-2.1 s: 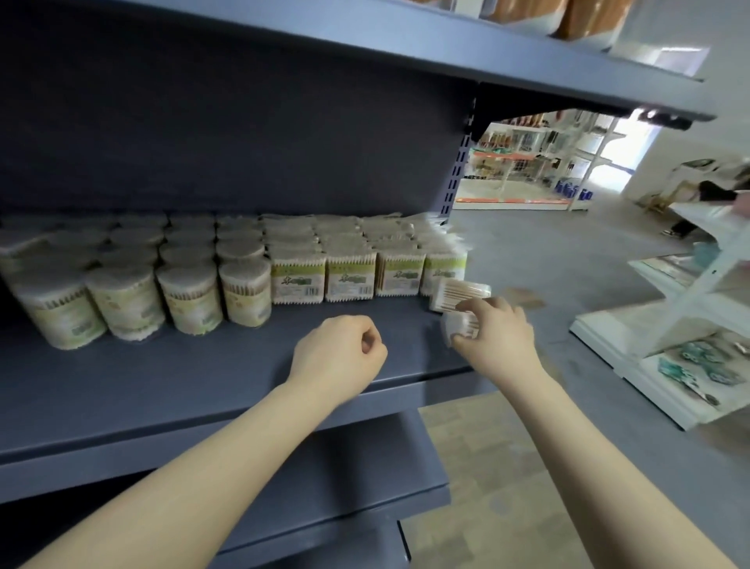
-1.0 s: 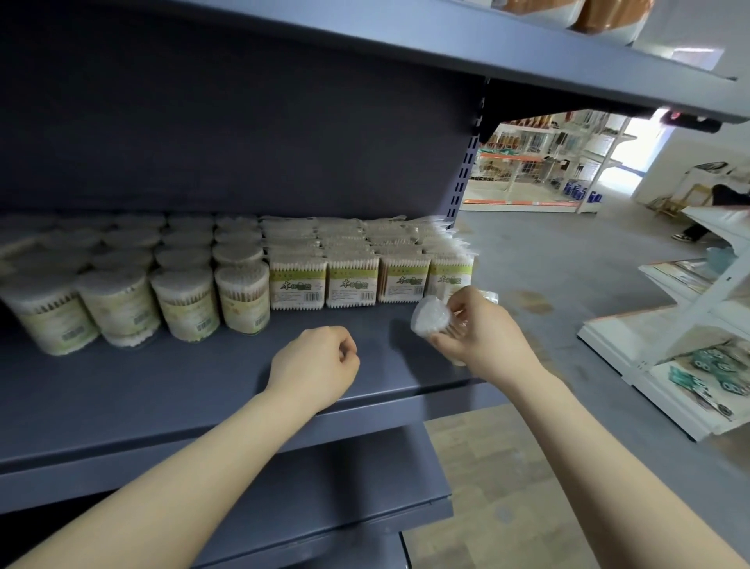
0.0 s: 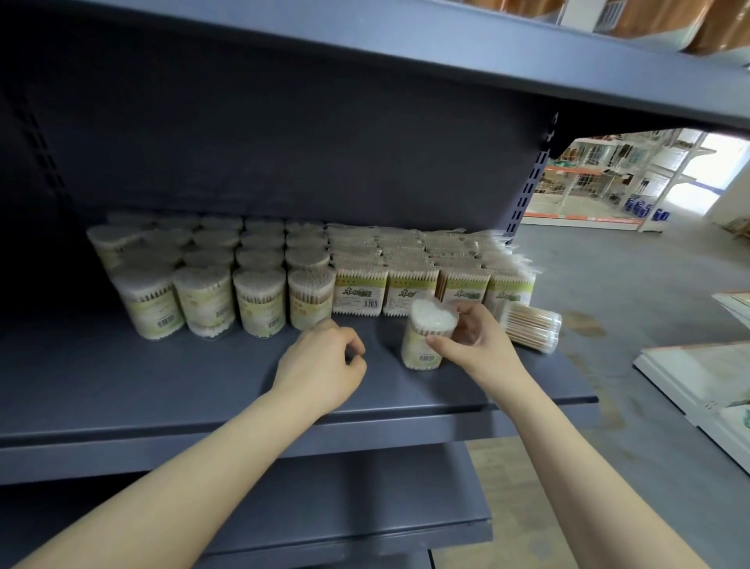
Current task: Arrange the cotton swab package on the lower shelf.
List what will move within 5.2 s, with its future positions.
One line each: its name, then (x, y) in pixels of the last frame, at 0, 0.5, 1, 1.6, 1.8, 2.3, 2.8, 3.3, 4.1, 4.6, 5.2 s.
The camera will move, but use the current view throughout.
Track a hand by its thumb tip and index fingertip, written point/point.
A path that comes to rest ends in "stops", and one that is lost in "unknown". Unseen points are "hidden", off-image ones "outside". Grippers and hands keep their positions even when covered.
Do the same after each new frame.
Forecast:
round cotton swab container: (427, 334) (421, 330) (371, 315) (295, 305) (279, 304) (252, 307) (238, 312) (201, 325) (134, 340) (104, 330) (103, 301)
left hand: (357, 348)/(366, 343) (371, 353)/(371, 320) (348, 345)/(335, 304) (285, 336)/(276, 300) (272, 337)/(256, 308) (254, 335)/(228, 327) (238, 340)/(210, 333) (204, 339)/(173, 290) (127, 356)/(103, 293) (87, 348)/(84, 294) (61, 321)/(88, 283)
right hand: (425, 336)/(442, 310) (413, 319)/(427, 293) (368, 301)/(372, 276) (288, 287)/(290, 259) (261, 287)/(271, 256) (248, 269)/(239, 254) (238, 273)/(227, 263) (209, 289)/(187, 275) (212, 276)/(184, 262) (188, 270)/(166, 258) (166, 259)/(141, 244)

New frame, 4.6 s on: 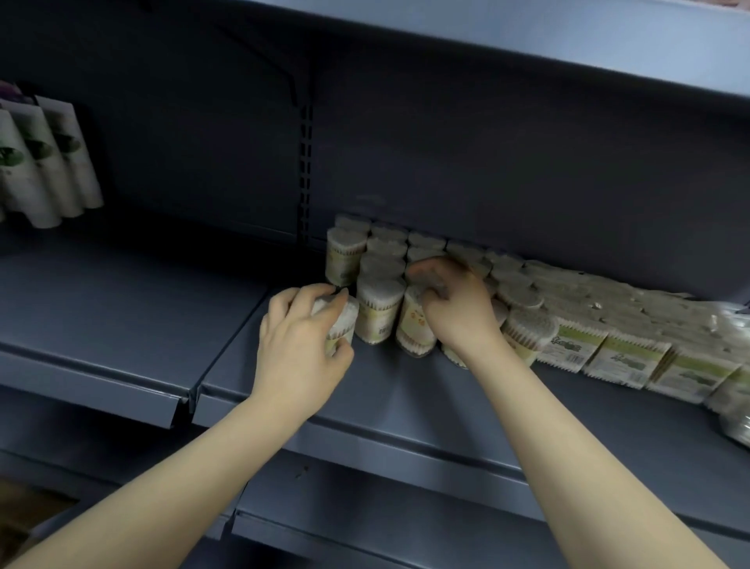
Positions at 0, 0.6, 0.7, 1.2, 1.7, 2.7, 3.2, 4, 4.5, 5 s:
round cotton swab container: (337, 325) (335, 297) (335, 294) (341, 274) (344, 268) (335, 273) stops
round cotton swab container: (738, 420) (738, 420) (738, 420) (738, 420) (738, 420) (738, 420) (738, 420) (738, 420) (735, 429) (725, 427)
left hand: (337, 343)/(343, 295) (318, 313)/(338, 283) (321, 307)/(340, 280) (347, 275)/(354, 273) (354, 269)/(360, 243) (381, 282)/(387, 279) (439, 317)/(444, 318) (593, 401)/(608, 369) (642, 429)/(649, 422) (655, 426)/(661, 423)
right hand: (428, 291)/(405, 274) (401, 274)/(378, 255) (400, 270)/(376, 251) (400, 266)/(380, 244) (398, 266)/(380, 247) (435, 262)/(414, 247) (504, 304)/(480, 286) (682, 411)/(657, 377) outside outside

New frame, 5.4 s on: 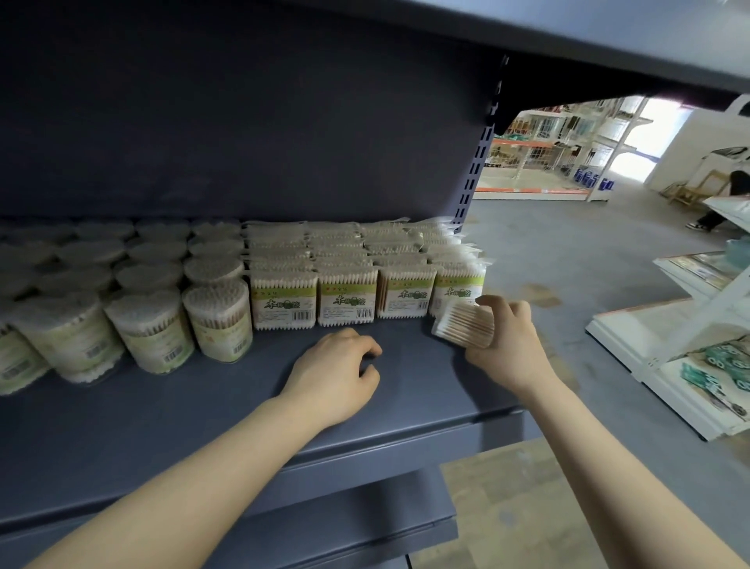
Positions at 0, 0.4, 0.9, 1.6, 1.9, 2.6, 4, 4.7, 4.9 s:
round cotton swab container: (466, 324) (446, 317) (399, 318) (294, 340) (261, 341) (224, 329) (162, 343) (52, 381) (23, 391)
left hand: (373, 354)/(382, 338) (352, 356)/(362, 325) (302, 374)/(308, 322) (255, 409)/(219, 339) (215, 401)/(180, 345) (156, 398)/(140, 350) (78, 408)/outside outside outside
right hand: (474, 352)/(476, 303) (447, 338)/(461, 296) (387, 328)/(397, 286) (241, 315)/(262, 317) (186, 308)/(199, 321) (205, 290)/(168, 291) (97, 312)/(45, 309) (42, 323)/outside (38, 325)/outside

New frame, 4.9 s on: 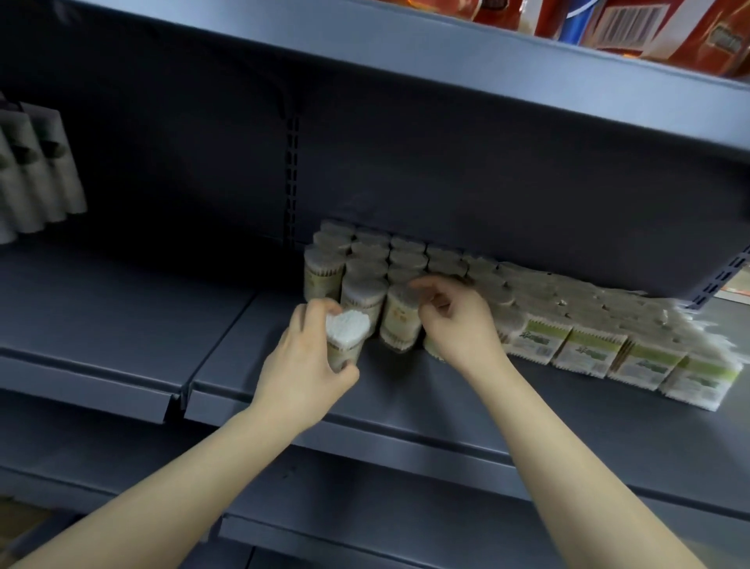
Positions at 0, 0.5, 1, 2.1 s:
round cotton swab container: (345, 340) (332, 330) (324, 311) (324, 294)
left hand: (352, 356)/(338, 310) (346, 334)/(343, 313) (330, 312)/(330, 305) (349, 292)/(343, 279)
right hand: (427, 305)/(403, 284) (407, 290)/(389, 272) (378, 278)/(365, 256) (369, 276)/(360, 259)

